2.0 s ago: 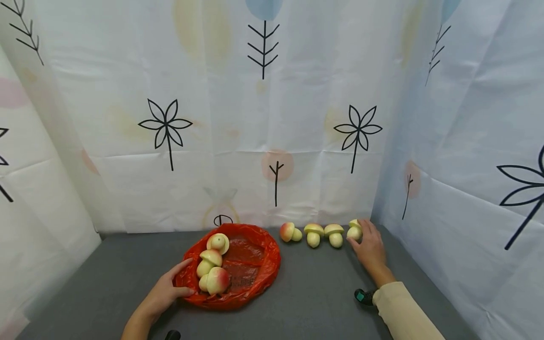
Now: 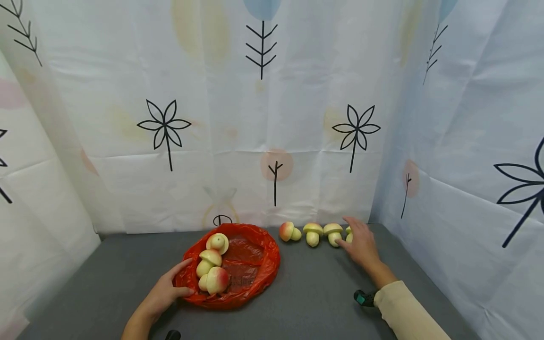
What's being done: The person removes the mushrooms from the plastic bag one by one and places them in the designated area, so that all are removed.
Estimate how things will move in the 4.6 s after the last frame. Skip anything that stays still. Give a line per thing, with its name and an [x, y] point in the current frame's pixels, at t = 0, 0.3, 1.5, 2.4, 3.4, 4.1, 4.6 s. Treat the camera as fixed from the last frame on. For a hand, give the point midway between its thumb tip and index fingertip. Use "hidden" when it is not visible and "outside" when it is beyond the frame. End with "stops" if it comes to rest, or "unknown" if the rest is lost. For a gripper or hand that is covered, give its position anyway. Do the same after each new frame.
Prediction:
right hand: [339, 230] [329, 230] [276, 253] [233, 268] [202, 280] [206, 280] [212, 275]

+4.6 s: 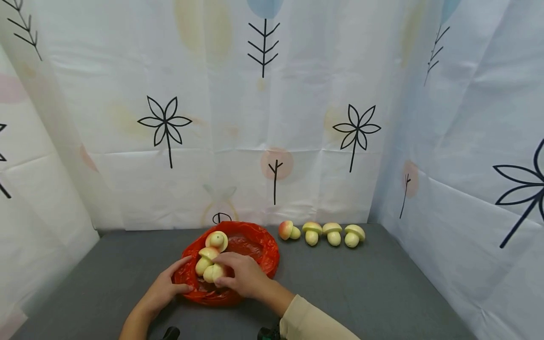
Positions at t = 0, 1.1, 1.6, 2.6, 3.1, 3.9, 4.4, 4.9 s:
toy mushroom with red-tipped cap: [216, 273] [245, 235] [266, 225] [289, 239] [293, 245] stops
right hand: [211, 272] [243, 235] [264, 226] [287, 240] [289, 245] [290, 248] [291, 248] [290, 239]

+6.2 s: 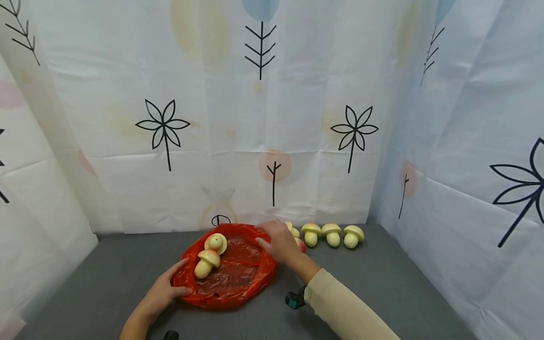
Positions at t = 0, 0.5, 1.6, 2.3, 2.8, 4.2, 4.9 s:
toy mushroom with pink-tinged cap: [207, 263] [207, 263] [207, 263] [204, 263] [206, 264] [209, 267] [224, 258]
right hand: [254, 235] [241, 238] [208, 262] [200, 268] [199, 269] [206, 265] [223, 255]

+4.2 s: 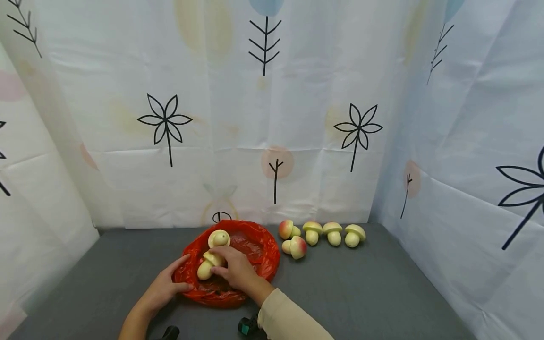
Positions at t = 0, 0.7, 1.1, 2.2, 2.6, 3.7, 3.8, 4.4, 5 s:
toy mushroom with pink-tinged cap: [210, 264] [225, 256] [242, 248] [285, 241] [301, 243] [321, 252] stops
right hand: [207, 262] [224, 253] [240, 246] [284, 242] [302, 245] [319, 251] [319, 251] [320, 251] [313, 242]

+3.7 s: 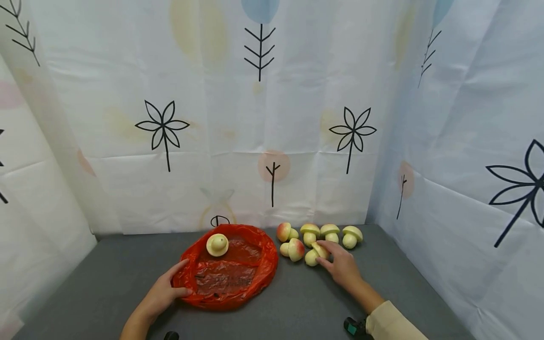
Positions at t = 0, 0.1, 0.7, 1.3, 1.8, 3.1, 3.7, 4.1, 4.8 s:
right hand: [316, 253] [316, 253] [317, 253] [310, 243] [287, 237] [226, 243] [212, 250] [216, 251] [224, 246]

